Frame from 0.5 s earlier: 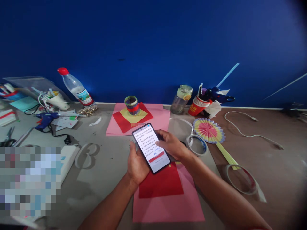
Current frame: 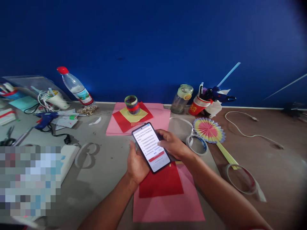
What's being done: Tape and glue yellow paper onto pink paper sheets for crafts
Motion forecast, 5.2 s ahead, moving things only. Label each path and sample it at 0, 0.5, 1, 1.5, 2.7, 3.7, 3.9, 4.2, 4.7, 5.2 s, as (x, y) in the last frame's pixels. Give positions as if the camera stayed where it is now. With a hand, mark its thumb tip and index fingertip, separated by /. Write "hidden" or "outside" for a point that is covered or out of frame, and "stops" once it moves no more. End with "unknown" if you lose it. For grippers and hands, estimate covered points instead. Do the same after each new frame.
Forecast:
right hand: (159, 146)/(150, 136) (157, 145)/(150, 136) (156, 143)/(151, 136) (156, 143)/(151, 136) (157, 145)/(150, 136) (156, 144)/(151, 136) (158, 146)/(150, 135) (155, 144)/(150, 136) (155, 144)/(151, 136) (154, 137)/(153, 137)

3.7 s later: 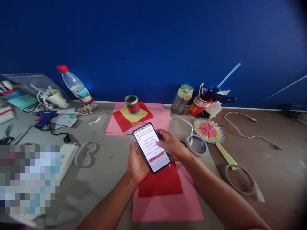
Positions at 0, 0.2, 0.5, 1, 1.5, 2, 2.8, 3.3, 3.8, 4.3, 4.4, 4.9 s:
right hand: (156, 144)/(151, 136) (159, 146)/(150, 135) (155, 144)/(150, 136) (155, 143)/(151, 136) (154, 137)/(153, 137) (157, 144)/(152, 136) (154, 142)/(151, 136) (157, 144)/(150, 135) (160, 148)/(149, 135) (158, 148)/(149, 136) (155, 144)/(150, 137) (153, 136)/(155, 141)

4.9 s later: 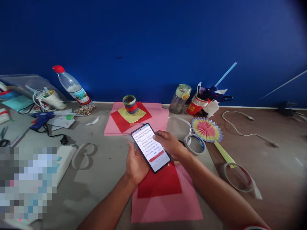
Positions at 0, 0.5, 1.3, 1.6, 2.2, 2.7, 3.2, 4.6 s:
black smartphone: (151, 148) (149, 147) (143, 142) (147, 138) (149, 137) (151, 139) stops
left hand: (132, 140)/(151, 136) (132, 139)/(150, 135) (129, 135)/(138, 129) (133, 128)/(143, 124) (135, 127)/(147, 126) (138, 130)/(150, 128) (138, 131)/(151, 130) (138, 131)/(151, 131)
right hand: (152, 136)/(153, 141) (153, 144)/(151, 139) (177, 120)/(168, 118) (174, 126)/(167, 124) (158, 132)/(154, 130) (156, 135)/(153, 133) (156, 134)/(154, 134) (158, 137)/(154, 135)

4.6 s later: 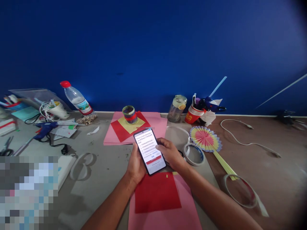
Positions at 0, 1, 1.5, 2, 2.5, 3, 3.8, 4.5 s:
black smartphone: (150, 151) (150, 151) (149, 151) (146, 149) (147, 150) (143, 144) stops
left hand: (137, 141)/(149, 141) (137, 141)/(150, 141) (135, 141)/(148, 139) (132, 140)/(145, 137) (134, 141)/(146, 139) (129, 141)/(140, 134) (121, 139)/(144, 133) (123, 139)/(142, 132)
right hand: (156, 147)/(152, 145) (156, 148)/(153, 144) (155, 148)/(152, 143) (156, 153)/(151, 144) (157, 145)/(154, 139) (153, 152)/(150, 139) (170, 153)/(158, 131) (165, 148)/(161, 141)

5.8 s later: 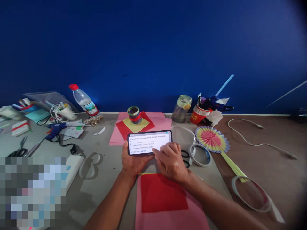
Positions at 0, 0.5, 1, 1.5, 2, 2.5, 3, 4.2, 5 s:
black smartphone: (150, 142) (151, 143) (150, 143) (152, 144) (153, 145) (152, 144) (151, 145) (148, 140) (141, 139)
right hand: (158, 155)/(152, 150) (159, 154)/(152, 147) (159, 154)/(152, 149) (160, 151)/(154, 146) (161, 151)/(156, 146) (159, 154)/(153, 148) (166, 146)/(164, 132) (168, 142)/(161, 145) (166, 160)/(158, 156)

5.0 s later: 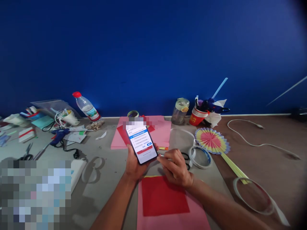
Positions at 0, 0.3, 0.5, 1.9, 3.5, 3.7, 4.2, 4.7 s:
black smartphone: (141, 142) (143, 142) (145, 144) (157, 124) (158, 110) stops
left hand: (130, 142)/(148, 138) (132, 142)/(148, 138) (134, 144)/(148, 139) (133, 142)/(151, 139) (136, 141)/(153, 142) stops
right hand: (166, 163)/(157, 158) (162, 159)/(154, 150) (158, 156)/(152, 147) (167, 97)/(169, 109) (161, 99)/(162, 99) unknown

